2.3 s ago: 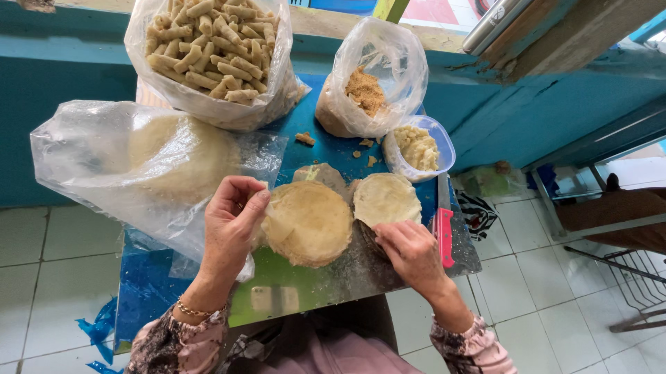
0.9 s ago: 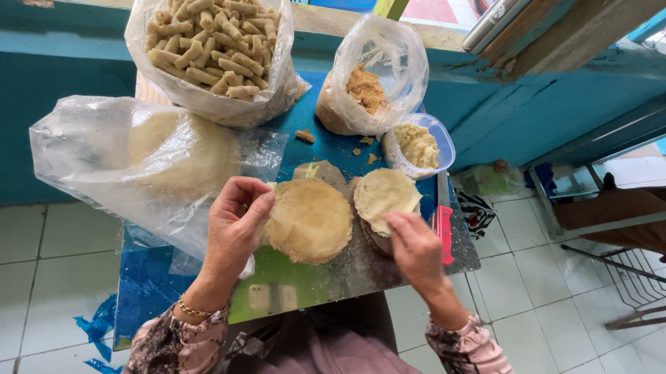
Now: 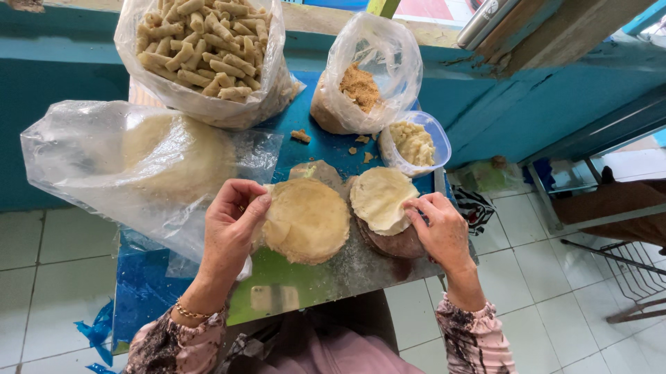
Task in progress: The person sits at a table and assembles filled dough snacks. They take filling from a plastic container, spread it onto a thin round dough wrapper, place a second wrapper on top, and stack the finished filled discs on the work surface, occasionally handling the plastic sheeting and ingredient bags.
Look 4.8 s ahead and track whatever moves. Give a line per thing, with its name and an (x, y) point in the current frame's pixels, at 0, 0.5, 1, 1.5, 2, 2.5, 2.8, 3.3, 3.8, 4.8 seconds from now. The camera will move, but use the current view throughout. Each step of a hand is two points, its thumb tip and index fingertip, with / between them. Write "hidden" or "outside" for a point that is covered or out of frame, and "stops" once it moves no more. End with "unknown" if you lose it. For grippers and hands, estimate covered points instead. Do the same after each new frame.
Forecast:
pale round dough wrapper: (383, 199) (383, 200) (385, 200) (383, 190) (382, 185) (382, 186) (383, 196) (383, 197) (384, 198) (382, 190)
thin round dough wrapper: (265, 209) (266, 210) (268, 209) (268, 208) (271, 209) (271, 211) (271, 211) (265, 208) (266, 210) (340, 265)
left hand: (267, 198)/(262, 194) (266, 198)/(262, 193) (268, 198)/(264, 194) (268, 198)/(264, 194) (270, 197)/(265, 194) (270, 198)/(265, 193) (271, 199)/(266, 195) (266, 197)/(262, 193) (266, 198)/(262, 195) (326, 236)/(327, 226)
right hand: (407, 212)/(407, 205) (405, 209)/(407, 205) (425, 213)/(422, 207) (368, 218)/(368, 207) (361, 200)/(370, 199) (365, 200)/(364, 193) (390, 223)/(393, 216) (388, 227)/(392, 223) (391, 231)/(393, 226) (347, 237)/(339, 212)

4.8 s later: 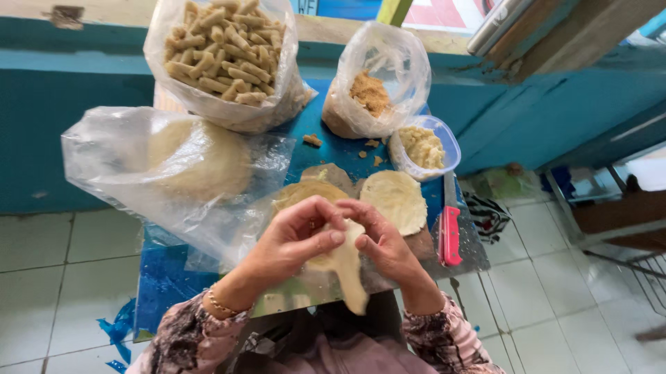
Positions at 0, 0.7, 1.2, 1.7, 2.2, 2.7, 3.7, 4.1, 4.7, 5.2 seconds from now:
thin round dough wrapper: (349, 264) (349, 224) (397, 224) (401, 203) (400, 201) (401, 203) (376, 203) stops
thin round dough wrapper: hidden hidden hidden hidden hidden hidden (316, 205) (317, 211) (342, 180) (351, 158)
thin round dough wrapper: hidden hidden hidden hidden hidden hidden hidden hidden (341, 180) (351, 158)
left hand: (335, 235)/(337, 225) (326, 227)/(326, 231) (351, 231)/(356, 223) (364, 188)/(364, 181) (366, 185)/(369, 176) (373, 199)/(376, 193) (339, 226)/(338, 217) (292, 248)/(296, 235) (304, 250)/(310, 235) (322, 231)/(324, 218)
right hand: (356, 237)/(349, 213) (381, 208)/(380, 207) (412, 203)/(409, 203) (411, 185)/(412, 183) (412, 186)/(414, 183) (410, 187)/(415, 181) (384, 203)/(388, 191) (321, 244)/(321, 235) (368, 169)/(363, 170) (381, 147)/(377, 148)

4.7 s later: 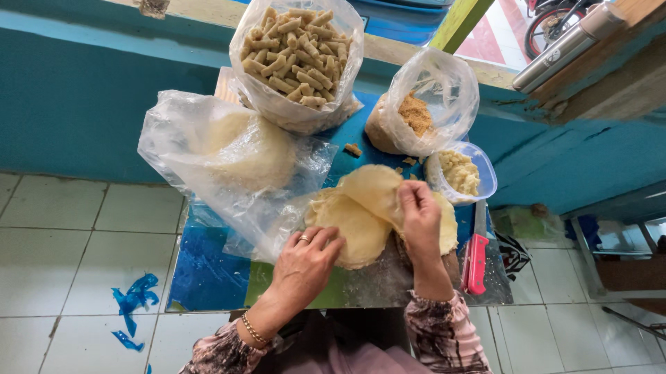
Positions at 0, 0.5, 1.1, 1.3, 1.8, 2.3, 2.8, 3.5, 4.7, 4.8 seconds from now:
thin round dough wrapper: (376, 193) (391, 174) (344, 209) (346, 209) (346, 209) (343, 212) (344, 220) (333, 216) (333, 227) (334, 226)
thin round dough wrapper: (376, 193) (391, 174) (350, 208) (351, 209) (351, 209) (348, 212) (349, 220) (344, 216) (345, 226) (347, 225)
left hand: (331, 256)/(339, 242) (353, 239)/(356, 228) (335, 235)/(336, 235) (334, 238)/(333, 241) (329, 234)/(330, 235) (326, 231)/(326, 230) (320, 229)/(319, 232) (328, 236)/(331, 236) (326, 241)/(323, 238) (323, 239)/(320, 236)
right hand: (404, 186)/(399, 187) (423, 167)/(419, 167) (345, 232)/(343, 228) (346, 232)/(343, 230) (347, 238)/(341, 233) (339, 242)/(339, 233) (343, 234)/(343, 229) (341, 243)/(341, 235) (350, 230)/(350, 227) (358, 223)/(358, 220)

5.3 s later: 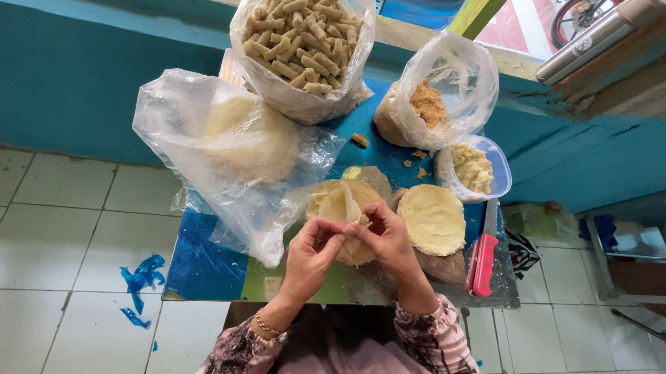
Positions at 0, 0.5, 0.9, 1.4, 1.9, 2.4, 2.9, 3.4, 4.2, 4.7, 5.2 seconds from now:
thin round dough wrapper: (338, 215) (344, 225) (348, 228) (346, 231) (339, 238) (297, 234) (322, 235) (327, 243) (335, 268) (339, 276) (338, 276)
thin round dough wrapper: (354, 213) (358, 225) (362, 228) (368, 230) (357, 240) (388, 220) (393, 211) (342, 234) (347, 263) (359, 261) (359, 259)
left hand: (340, 236)/(338, 231) (341, 218)/(342, 214) (340, 220)/(343, 214) (333, 228)/(332, 218) (342, 220)/(345, 220) (268, 217)/(286, 217) (304, 218)/(319, 215) (324, 230)/(337, 219) (334, 247)/(348, 239) (340, 245)/(354, 245) (334, 238)/(352, 238)
right hand: (352, 229)/(356, 217) (359, 222)/(363, 216) (370, 217)/(360, 197) (371, 211)/(370, 207) (358, 234)/(357, 214) (412, 200)/(410, 192) (412, 201)/(410, 193) (347, 263)/(340, 241) (360, 260)/(356, 237) (375, 228)/(373, 228) (374, 245)/(373, 240)

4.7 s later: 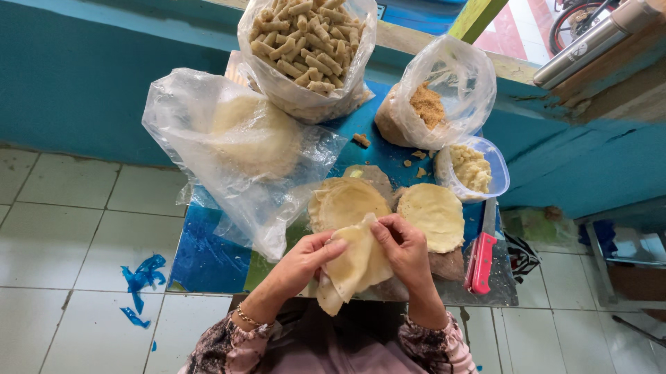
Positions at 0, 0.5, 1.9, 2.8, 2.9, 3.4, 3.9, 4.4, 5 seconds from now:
thin round dough wrapper: (339, 273) (338, 274) (353, 278) (410, 221) (420, 220) (432, 217) (429, 214) (439, 216) (433, 211)
left hand: (340, 243)/(355, 243) (335, 236)/(352, 236) (357, 262)/(364, 258) (386, 207)/(385, 202) (404, 196)/(403, 191) (432, 179)/(431, 178) (430, 175)/(428, 170) (427, 183)/(430, 179) (421, 179)/(423, 174)
right hand: (375, 227)/(373, 227) (374, 243)/(373, 239) (370, 258)/(370, 232) (431, 215)/(437, 213) (450, 205)/(455, 206) (461, 197)/(466, 196) (456, 196)/(461, 193) (472, 198)/(479, 196) (451, 203)/(471, 185)

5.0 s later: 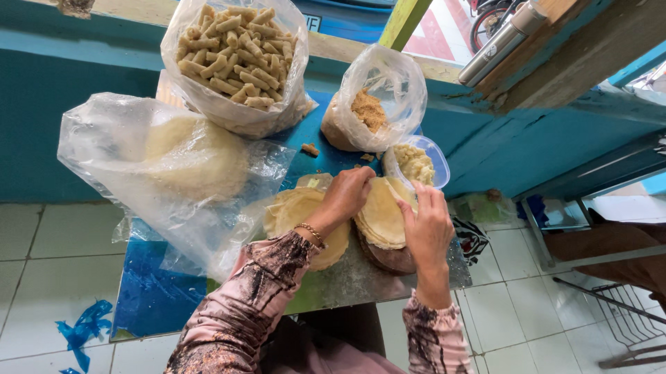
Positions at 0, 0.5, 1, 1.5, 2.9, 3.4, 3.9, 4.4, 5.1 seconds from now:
left hand: (370, 181)/(372, 176) (365, 182)/(369, 177) (364, 183)/(366, 176) (360, 181)/(364, 174) (380, 208)/(381, 205) (379, 214)/(395, 207) (380, 187)/(391, 180) (283, 249)/(290, 240) (293, 271)/(299, 249)
right hand: (400, 201)/(414, 182) (380, 232)/(383, 229) (385, 232)/(385, 230) (379, 235)/(380, 234) (399, 220)/(404, 213) (405, 200)/(404, 183) (389, 214)/(394, 198) (315, 250)/(315, 239) (328, 230)/(331, 227)

